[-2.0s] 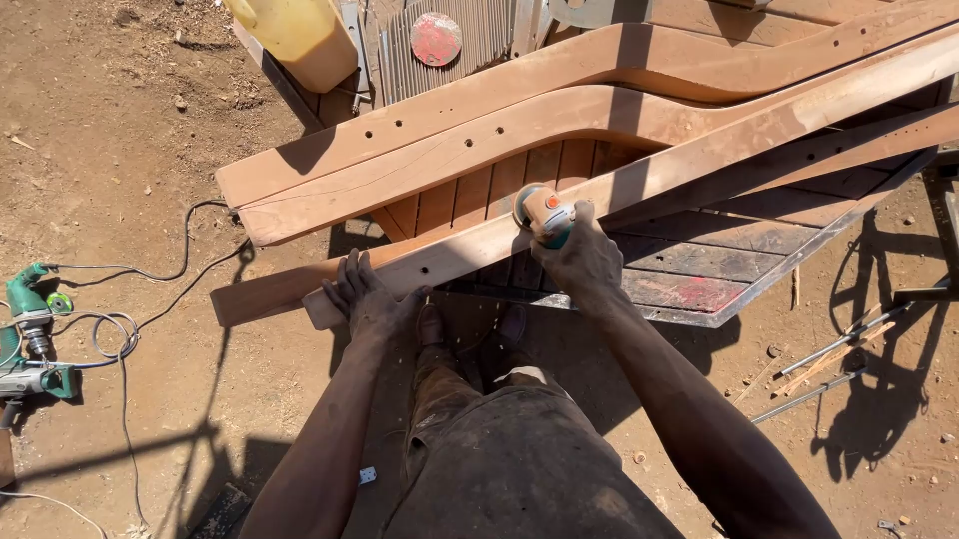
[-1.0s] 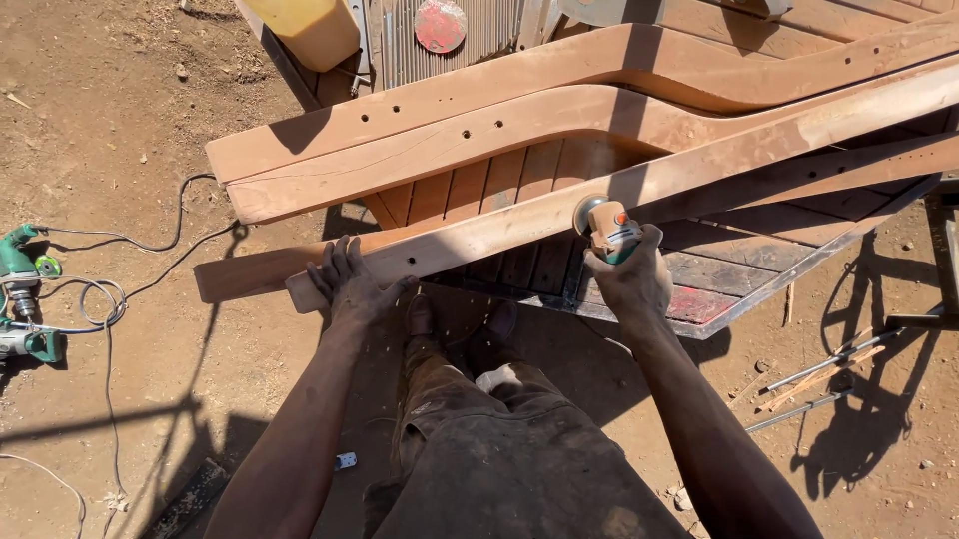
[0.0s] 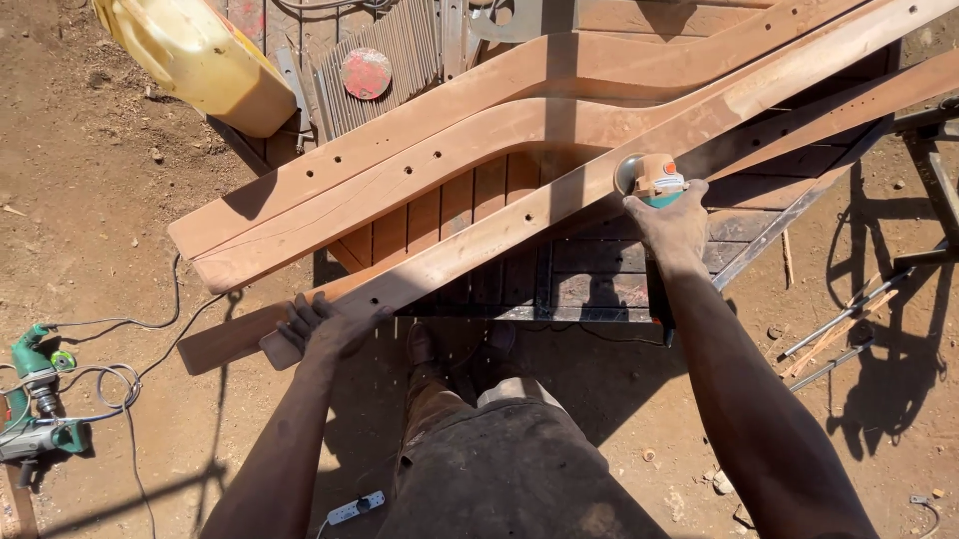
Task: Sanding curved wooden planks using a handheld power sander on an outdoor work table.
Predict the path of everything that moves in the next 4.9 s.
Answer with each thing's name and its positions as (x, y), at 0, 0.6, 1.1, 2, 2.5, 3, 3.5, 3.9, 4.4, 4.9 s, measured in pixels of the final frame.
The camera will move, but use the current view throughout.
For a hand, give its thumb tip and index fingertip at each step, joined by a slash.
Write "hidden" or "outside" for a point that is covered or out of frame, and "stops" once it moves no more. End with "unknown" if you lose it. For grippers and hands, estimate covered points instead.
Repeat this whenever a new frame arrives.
handheld angle grinder sander: (656, 183) (648, 190) (568, 206) (558, 205) (665, 167) (596, 205) (658, 172) (580, 201) (688, 150) (583, 191)
long pale wooden plank with drilled holes: (610, 174) (609, 175) (605, 174) (616, 167) (610, 166) (605, 166) (636, 171) stops
left hand: (380, 315)/(329, 304) (384, 315)/(323, 303) (389, 312)/(320, 297) (415, 279)/(344, 269) unknown
right hand: (626, 206)/(683, 189) (628, 211)/(675, 194) (559, 234)/(590, 201) (543, 232)/(587, 188) (643, 189)/(688, 163) (584, 231)/(621, 208) (642, 194)/(687, 164) (572, 229)/(608, 196) (668, 177)/(716, 151) (577, 217)/(610, 183)

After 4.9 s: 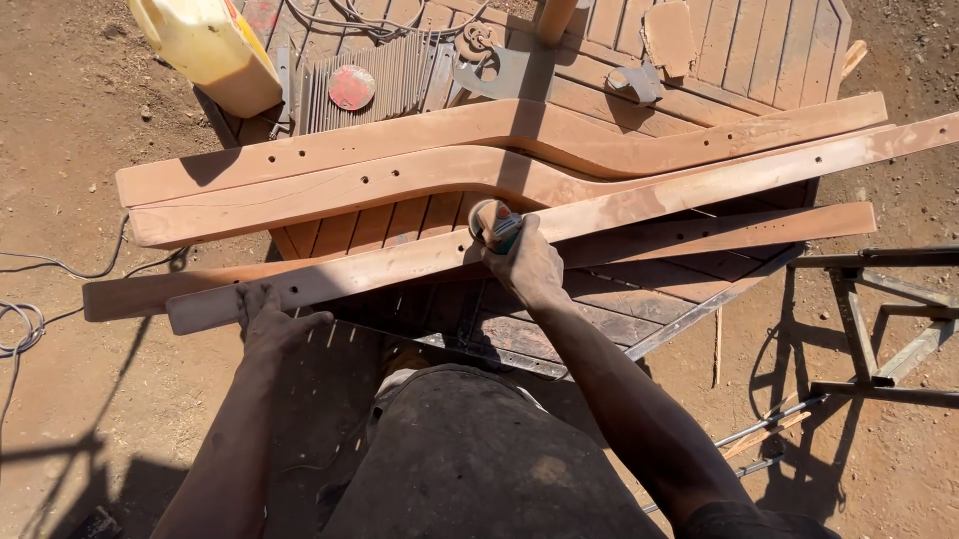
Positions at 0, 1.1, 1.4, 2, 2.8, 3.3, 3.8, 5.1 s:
handheld angle grinder sander: (499, 229) (474, 236) (578, 220) (512, 240) (524, 247) (630, 237) (547, 249) (622, 225)
right hand: (487, 250)/(526, 229) (467, 262)/(498, 233) (560, 239)/(605, 223) (498, 264)/(539, 240) (510, 267)/(548, 242) (601, 254)/(647, 245) (531, 270)/(570, 249) (598, 243)/(642, 233)

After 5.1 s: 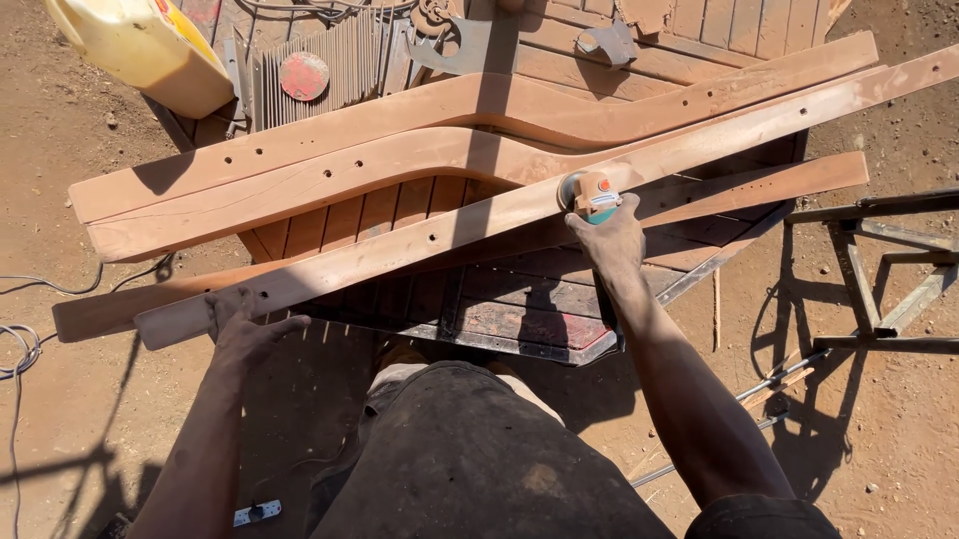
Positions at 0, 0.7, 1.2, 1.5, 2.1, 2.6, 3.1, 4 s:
handheld angle grinder sander: (595, 199) (611, 197) (581, 201) (605, 193) (418, 266) (577, 224) (464, 250) (548, 264)
long pale wooden plank with drilled holes: (524, 205) (522, 206) (521, 207) (513, 211) (500, 214) (503, 208) stops
left hand: (312, 318)/(245, 283) (307, 319)/(245, 284) (304, 324)/(246, 289) (302, 320)/(233, 276) (290, 330)/(236, 291) (286, 331)/(236, 288) (290, 326)/(237, 283) (286, 321)/(233, 284)
right hand: (570, 220)/(617, 205) (584, 215)/(633, 204) (560, 223)/(608, 204) (577, 213)/(628, 199) (406, 294)/(440, 258) (546, 240)/(597, 230) (450, 273)/(492, 246) (532, 233)/(556, 241)

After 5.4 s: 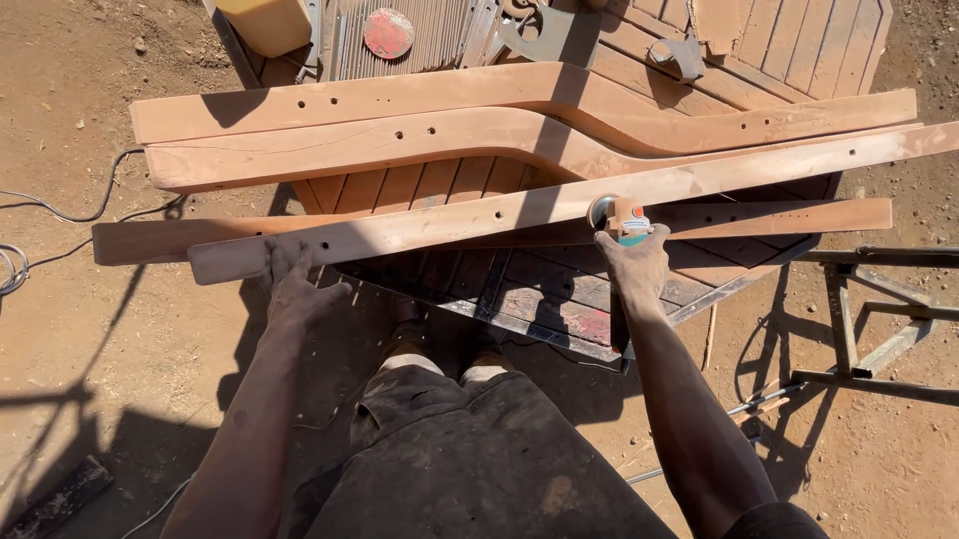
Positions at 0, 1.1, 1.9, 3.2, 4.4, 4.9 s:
handheld angle grinder sander: (626, 225) (599, 216) (469, 243) (531, 233) (456, 237) (384, 250)
long pale wooden plank with drilled holes: (587, 198) (589, 196) (566, 203) (560, 204) (549, 202) (498, 214)
left hand: (349, 283)/(308, 241) (348, 279)/(308, 238) (259, 259)/(199, 253) (260, 254)/(221, 270) (257, 250)/(221, 272) (240, 249)/(222, 267)
right hand: (598, 238)/(646, 229) (575, 236)/(621, 224) (445, 269)/(493, 234) (497, 250)/(548, 226) (428, 262)/(485, 230) (361, 278)/(413, 235)

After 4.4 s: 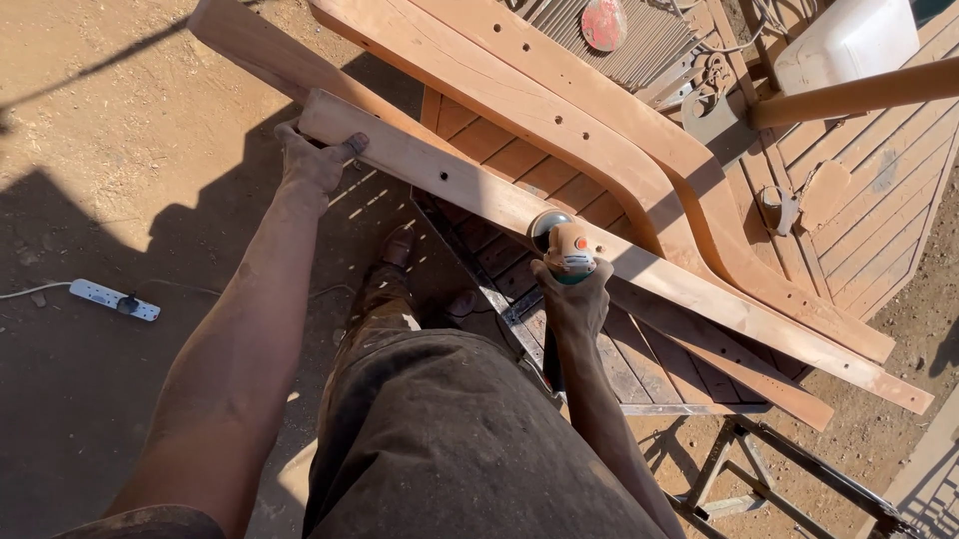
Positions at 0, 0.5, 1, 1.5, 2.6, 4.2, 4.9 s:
handheld angle grinder sander: (568, 253) (511, 226) (471, 209) (446, 188) (612, 280) (634, 290) (676, 312)
long pale wooden plank with drilled holes: (652, 273) (613, 256) (621, 267) (623, 270) (637, 274) (644, 271) (656, 275)
left hand: (363, 134)/(307, 127) (351, 123)/(312, 123) (333, 117)/(315, 120) (333, 118)/(319, 118) (329, 123)/(310, 121) (328, 123)/(307, 120) (322, 117)/(301, 118)
right hand: (535, 259)/(591, 261) (476, 238)/(540, 228) (437, 228)/(499, 210) (420, 214)/(476, 192) (581, 283)/(629, 292) (606, 286)/(647, 304) (643, 299)/(691, 318)

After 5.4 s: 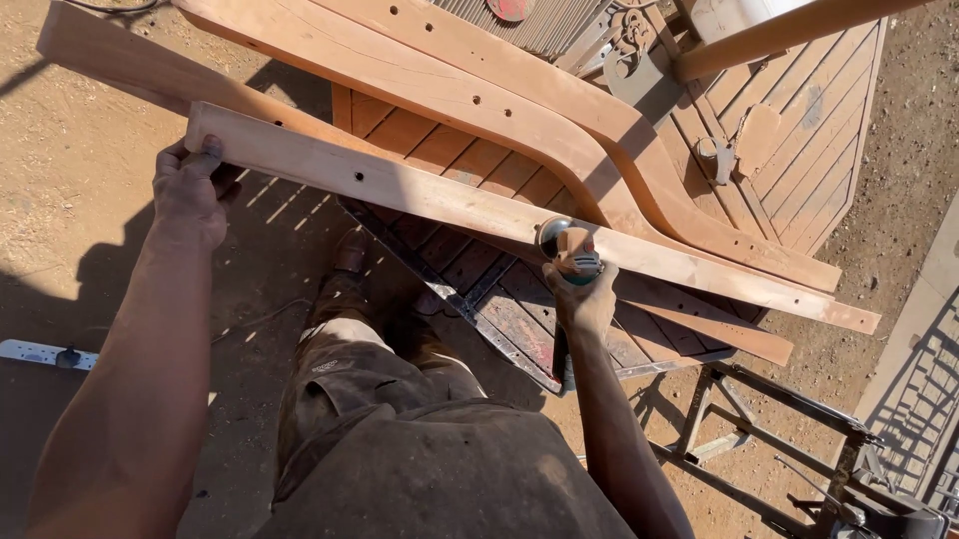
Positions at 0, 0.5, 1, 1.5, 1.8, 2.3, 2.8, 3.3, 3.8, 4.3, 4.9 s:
handheld angle grinder sander: (575, 259) (591, 259) (639, 282) (556, 243) (472, 228) (515, 235) (485, 230) (310, 172) (219, 143) (362, 202) (584, 288)
long pale wooden plank with drilled holes: (602, 244) (607, 247) (604, 247) (610, 250) (578, 244) (573, 246) (562, 248) (542, 258) (531, 251) (565, 241) (616, 253)
left hand: (216, 135)/(194, 137) (218, 139)/(199, 139) (215, 134)/(194, 136) (220, 139)/(200, 143) (224, 137)/(207, 142) (235, 138)/(215, 140) (231, 142)/(215, 144) (129, 130)/(212, 136) (112, 148)/(217, 137) (239, 139)/(215, 144) (238, 144)/(194, 95)
right hand: (548, 269)/(594, 267) (561, 268)/(602, 272) (571, 271)/(625, 276) (526, 254)/(577, 251) (443, 245)/(500, 226) (478, 249)/(540, 245) (445, 247)/(511, 239) (283, 203)/(348, 165) (204, 182)/(260, 130) (335, 228)/(399, 198) (550, 291)/(596, 304)

